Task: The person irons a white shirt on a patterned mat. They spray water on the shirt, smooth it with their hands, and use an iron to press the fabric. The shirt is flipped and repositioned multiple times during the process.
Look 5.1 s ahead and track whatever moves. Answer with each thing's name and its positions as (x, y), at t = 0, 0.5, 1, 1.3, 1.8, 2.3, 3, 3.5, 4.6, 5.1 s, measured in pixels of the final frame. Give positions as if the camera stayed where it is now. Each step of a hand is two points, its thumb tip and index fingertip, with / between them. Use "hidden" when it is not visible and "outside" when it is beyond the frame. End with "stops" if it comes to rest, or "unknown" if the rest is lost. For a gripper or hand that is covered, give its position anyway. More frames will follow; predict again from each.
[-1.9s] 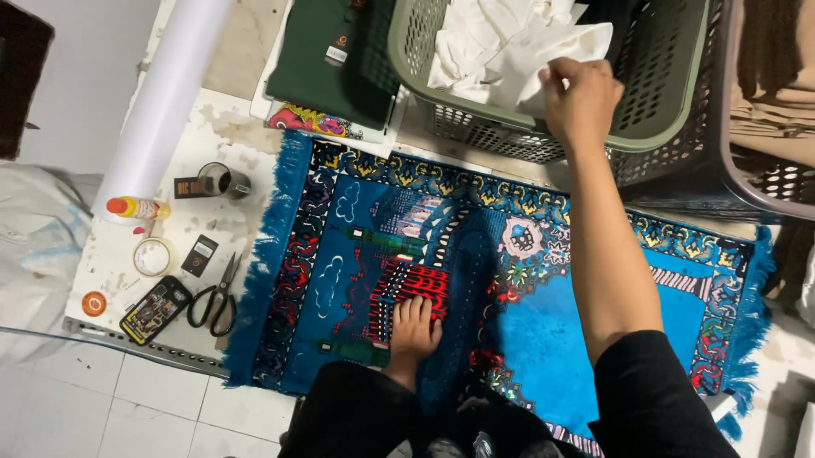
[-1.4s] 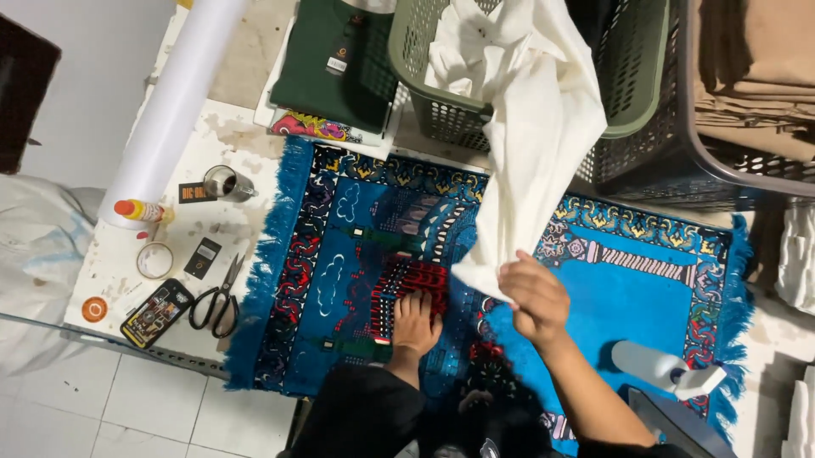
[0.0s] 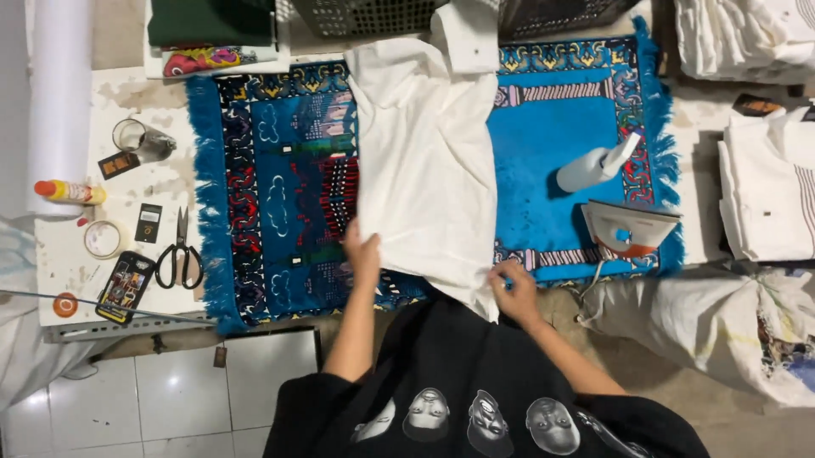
white shirt: (424, 165) (402, 167) (409, 173) (412, 179) (412, 180) (405, 175) (413, 184) (425, 166) (384, 179) (380, 201)
white and orange iron: (629, 229) (621, 221) (705, 242) (711, 239) stops
white spray bottle: (593, 167) (593, 167) (593, 167) (593, 167) (596, 167) (656, 165) (685, 159) stops
left hand: (379, 235)/(363, 214) (344, 259)/(318, 260) (360, 273)/(343, 269) (352, 280)/(321, 283) (388, 288)/(370, 292) (377, 290)/(360, 294) (395, 287)/(402, 288) (341, 291)/(334, 282) (315, 290)/(314, 280) (220, 275)/(236, 247)
right hand: (488, 274)/(490, 274) (620, 230)/(639, 233) (702, 252)/(719, 255) (703, 258)/(734, 282) (571, 181)/(628, 140) (639, 165)/(672, 157) (570, 188)/(577, 182) (508, 216)/(501, 206) (451, 197)/(451, 204) (510, 166)/(496, 156)

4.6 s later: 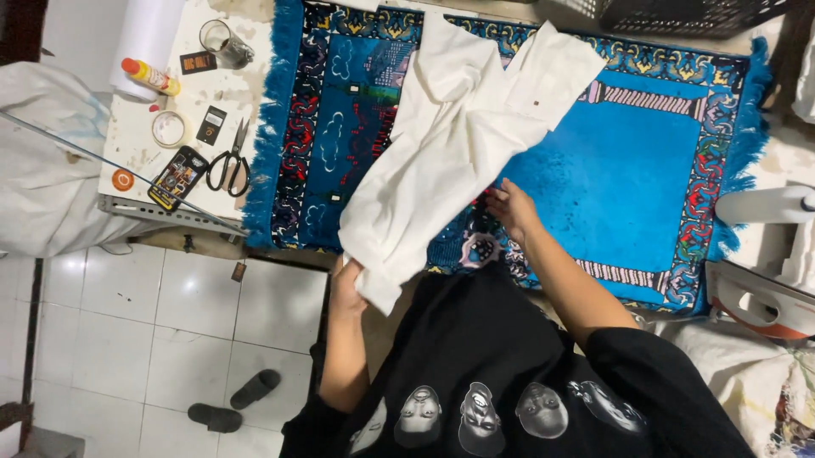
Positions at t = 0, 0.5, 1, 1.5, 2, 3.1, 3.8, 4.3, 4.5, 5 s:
white shirt: (446, 140) (435, 161) (457, 62) (448, 135) (447, 125) (399, 138) (451, 171) (481, 200) (475, 172) (584, 40)
left hand: (351, 228)/(352, 219) (270, 186)/(290, 166) outside (319, 135)/(318, 127) (329, 97)/(317, 81) (350, 222)/(330, 220) (334, 262)/(302, 237) (376, 247)/(383, 246) (362, 147)/(378, 141) (337, 33)/(339, 8)
right hand: (504, 179)/(500, 187) (574, 163)/(562, 150) (670, 93)/(663, 87) (574, 228)/(555, 233) (606, 146)/(569, 143) (496, 158)/(500, 170) (670, 188)/(629, 164) (625, 305)/(608, 299) (673, 198)/(634, 183) outside

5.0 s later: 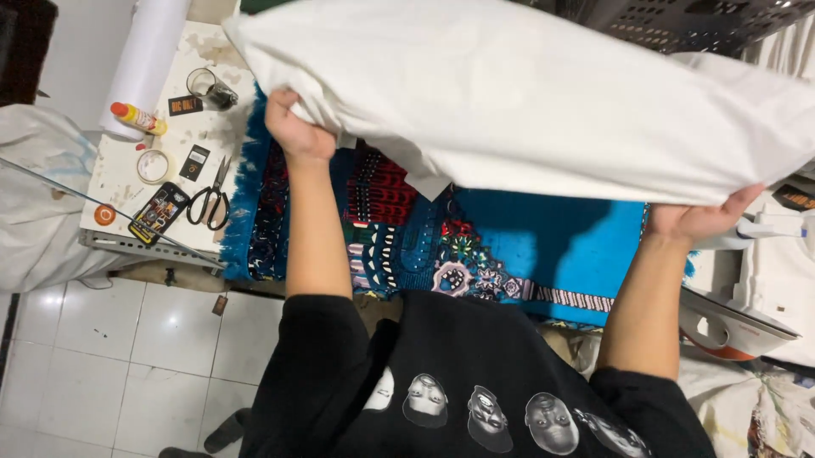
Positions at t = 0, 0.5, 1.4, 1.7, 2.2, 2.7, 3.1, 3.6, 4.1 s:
white shirt: (509, 102) (489, 156) (477, 171) (479, 175) (480, 178) (486, 191) (490, 193) (475, 194) (476, 183)
left hand: (296, 94)/(297, 74) (382, 211)/(374, 204) (347, 326)/(339, 303) (339, 281)/(344, 288) (333, 380)/(330, 376) (297, 373)/(287, 377) (332, 227)/(306, 227) (301, 253)/(294, 257) (325, 227)/(314, 214)
right hand: (758, 187)/(741, 134) (615, 269)/(603, 266) (613, 288)/(605, 289) (613, 291)/(605, 295) (613, 290)/(605, 291) (616, 318)/(621, 323) (618, 318)/(619, 317) (613, 329)/(619, 333) (598, 289)/(628, 283)

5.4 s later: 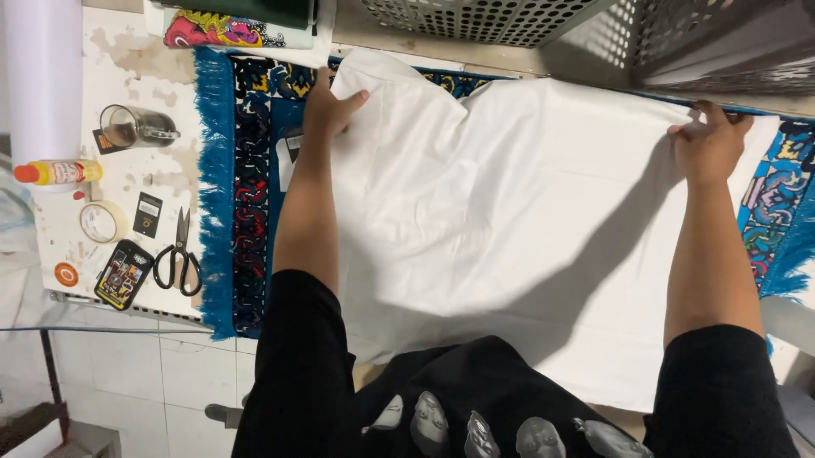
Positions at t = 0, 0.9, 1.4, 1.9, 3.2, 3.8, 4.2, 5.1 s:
white shirt: (516, 223) (505, 205) (505, 213) (505, 213) (505, 213) (505, 213) (505, 213) (500, 233)
white spray bottle: (799, 317) (799, 317) (799, 317) (799, 317) (799, 317) (803, 291) (610, 361) (452, 391)
left hand: (364, 92)/(330, 71) (306, 32)/(298, 32) (418, 283)/(406, 257) (336, 303)/(307, 287) (349, 355)/(318, 342) (369, 387)/(373, 374) (350, 373)/(347, 361) (312, 300)/(310, 296)
right hand: (676, 126)/(694, 107) (697, 105)/(704, 110) (581, 294)/(616, 272) (615, 342)/(655, 332) (752, 323)/outside outside (629, 368)/(650, 344) (431, 404)/(432, 395)

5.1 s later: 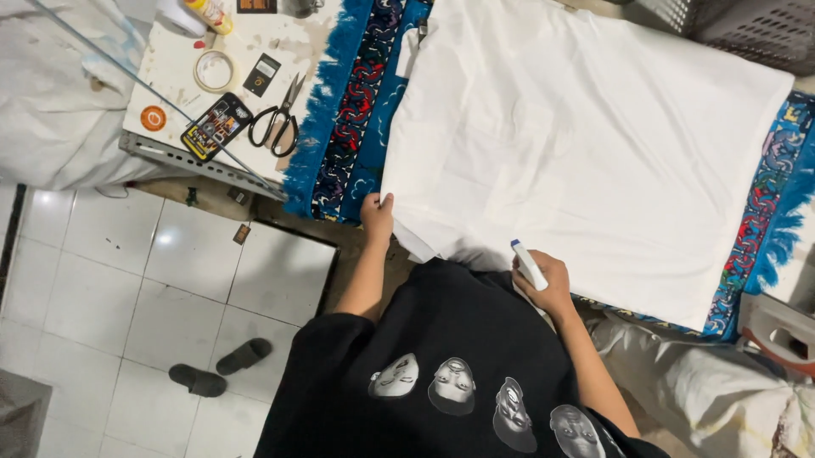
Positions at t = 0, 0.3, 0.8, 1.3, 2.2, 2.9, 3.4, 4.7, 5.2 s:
white shirt: (573, 153) (573, 159) (573, 155) (591, 168) stops
white and orange iron: (779, 335) (779, 335) (779, 335) (779, 335) (779, 335) (779, 335) (779, 335) (799, 339) (684, 277)
white spray bottle: (528, 268) (598, 310) (638, 355) (625, 314) (644, 303) (662, 269) outside stops
left hand: (391, 193)/(384, 195) (389, 197)/(381, 198) (387, 195)/(374, 197) (518, 274)/(535, 253) (494, 290)/(466, 301) (422, 338)/(415, 348) (489, 279)/(481, 289) (459, 260)/(446, 245) (507, 251)/(501, 221)
right hand: (512, 272)/(514, 263) (578, 305)/(588, 300) (637, 334)/(647, 336) (593, 313)/(604, 302) (612, 306)/(615, 293) (633, 258)/(646, 242) outside (773, 352)/(800, 357) (694, 276)/(700, 271)

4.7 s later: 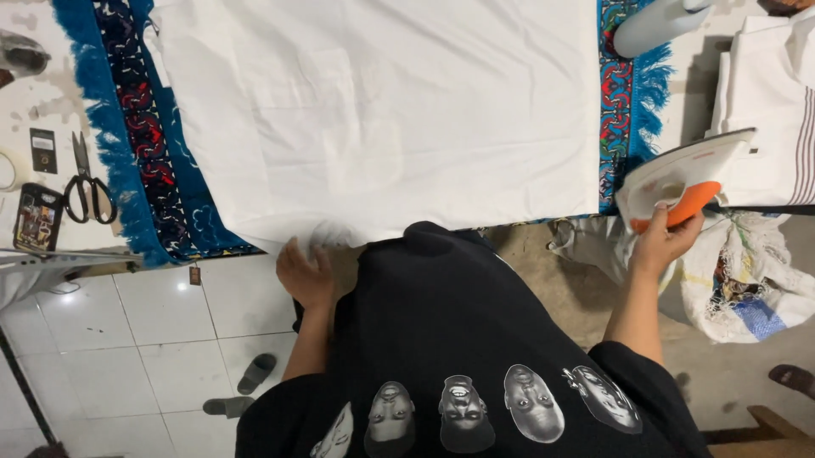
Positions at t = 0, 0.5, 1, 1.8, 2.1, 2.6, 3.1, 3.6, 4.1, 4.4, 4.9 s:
white and orange iron: (679, 182) (551, 163) (464, 174) (456, 144) (542, 130) (558, 138) (414, 177) (510, 172) (549, 173) (487, 184) (573, 138)
left hand: (315, 246)/(295, 238) (364, 214)/(347, 187) (361, 216)/(337, 190) (361, 218)/(334, 192) (362, 219)/(334, 192) (365, 216)/(353, 187) (378, 183)/(362, 154) (380, 184)/(362, 153) (452, 172)/(446, 139) (448, 168)/(435, 134) (447, 170)/(432, 134)
right hand: (662, 204)/(686, 200) (558, 159)/(568, 149) (467, 178)/(474, 162) (456, 140)/(471, 127) (554, 123)/(562, 116) (566, 128)/(573, 123) (415, 184)/(428, 170) (514, 171)/(530, 169) (554, 183)/(568, 173) (488, 202)/(499, 187) (581, 146)/(594, 134)

